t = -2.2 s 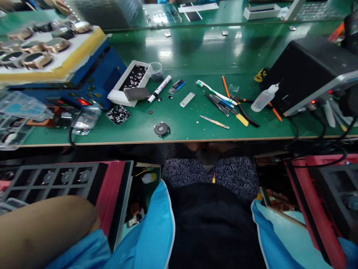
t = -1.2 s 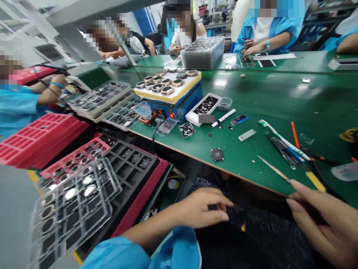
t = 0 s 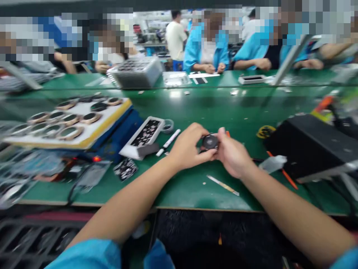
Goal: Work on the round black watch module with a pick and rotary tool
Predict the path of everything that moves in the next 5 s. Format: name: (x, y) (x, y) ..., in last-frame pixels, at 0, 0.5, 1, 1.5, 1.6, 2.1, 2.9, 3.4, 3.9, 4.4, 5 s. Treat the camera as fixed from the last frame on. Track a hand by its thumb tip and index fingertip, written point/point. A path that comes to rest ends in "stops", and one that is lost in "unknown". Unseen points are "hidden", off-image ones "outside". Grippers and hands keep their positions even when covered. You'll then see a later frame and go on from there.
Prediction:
round black watch module: (210, 142) (212, 143) (210, 142) (211, 141) (211, 141) (204, 136) (198, 129) (196, 126) (201, 132) (205, 137) (205, 136)
thin black tweezers (pick): hidden hidden hidden hidden hidden hidden (215, 135) (218, 132) (224, 134) (237, 122) (231, 127)
left hand: (212, 147)/(209, 139) (215, 148)/(212, 139) (210, 147)/(211, 135) (211, 150)/(212, 132) (211, 149)/(212, 133) (209, 143)/(205, 129) (213, 136)/(199, 125) (209, 135)/(195, 123) (212, 144)/(201, 124) (215, 148)/(207, 129) (215, 147)/(207, 129)
right hand: (215, 124)/(208, 141) (205, 133)/(207, 141) (208, 130)/(210, 141) (209, 131)/(209, 141) (210, 133)/(208, 140) (211, 132)/(208, 135) (214, 139)/(218, 142) (213, 138)/(217, 137) (220, 129)/(219, 115) (235, 117)/(225, 113) (221, 125)/(220, 128)

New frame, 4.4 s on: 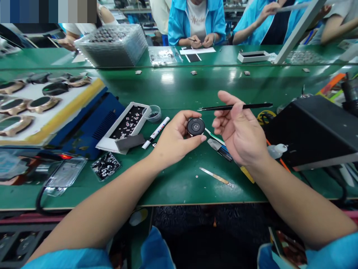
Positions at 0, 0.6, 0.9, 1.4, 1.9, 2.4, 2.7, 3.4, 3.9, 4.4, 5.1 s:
thin black tweezers (pick): (236, 107) (229, 114) (231, 117) (234, 118) stops
left hand: (208, 140)/(199, 117) (208, 138)/(199, 117) (208, 141)/(201, 118) (214, 144)/(203, 118) (212, 143)/(205, 121) (212, 142)/(205, 121) (212, 143)/(205, 122) (213, 142)/(204, 122) (214, 144)/(203, 122) (217, 144)/(202, 120) (218, 145)/(203, 121)
right hand: (232, 100)/(220, 96) (214, 112)/(214, 115) (211, 116)/(213, 119) (207, 119)/(214, 120) (204, 123)/(213, 123) (204, 124)/(214, 122) (204, 123)/(214, 123) (205, 124)/(213, 124) (207, 125)/(214, 123) (206, 125)/(212, 125) (207, 124)/(215, 122)

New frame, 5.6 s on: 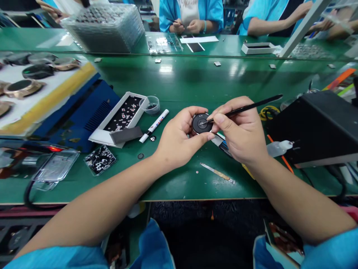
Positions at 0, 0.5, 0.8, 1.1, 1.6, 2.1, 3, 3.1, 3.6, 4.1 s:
round black watch module: (202, 124) (202, 124) (200, 121) (198, 120) (197, 119) (196, 118) (195, 119) stops
thin black tweezers (pick): (242, 109) (242, 110) (241, 111) (241, 112) (238, 116) (239, 115) (236, 119) (236, 119) (236, 123) (235, 123)
left hand: (221, 141)/(205, 114) (221, 140)/(205, 114) (219, 141)/(204, 109) (217, 137)/(203, 104) (218, 132)/(204, 107) (213, 132)/(205, 105) (211, 131)/(205, 108) stops
right hand: (210, 117)/(219, 116) (210, 117)/(218, 116) (209, 119)/(217, 117) (209, 120)/(217, 115) (209, 120)/(218, 117) (211, 117)/(221, 117) (209, 121)/(217, 119) (208, 122)/(215, 120) (207, 125)/(216, 122) (207, 125)/(216, 123)

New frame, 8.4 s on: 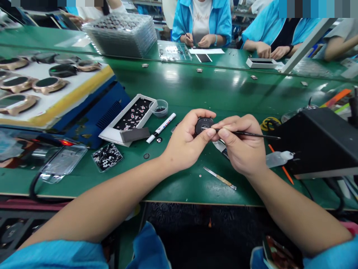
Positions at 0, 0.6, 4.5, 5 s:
left hand: (222, 131)/(213, 117) (224, 133)/(213, 117) (223, 131)/(209, 117) (218, 129)/(206, 115)
right hand: (216, 133)/(227, 132) (218, 133)/(227, 133) (216, 135)/(223, 131) (215, 135)/(219, 129)

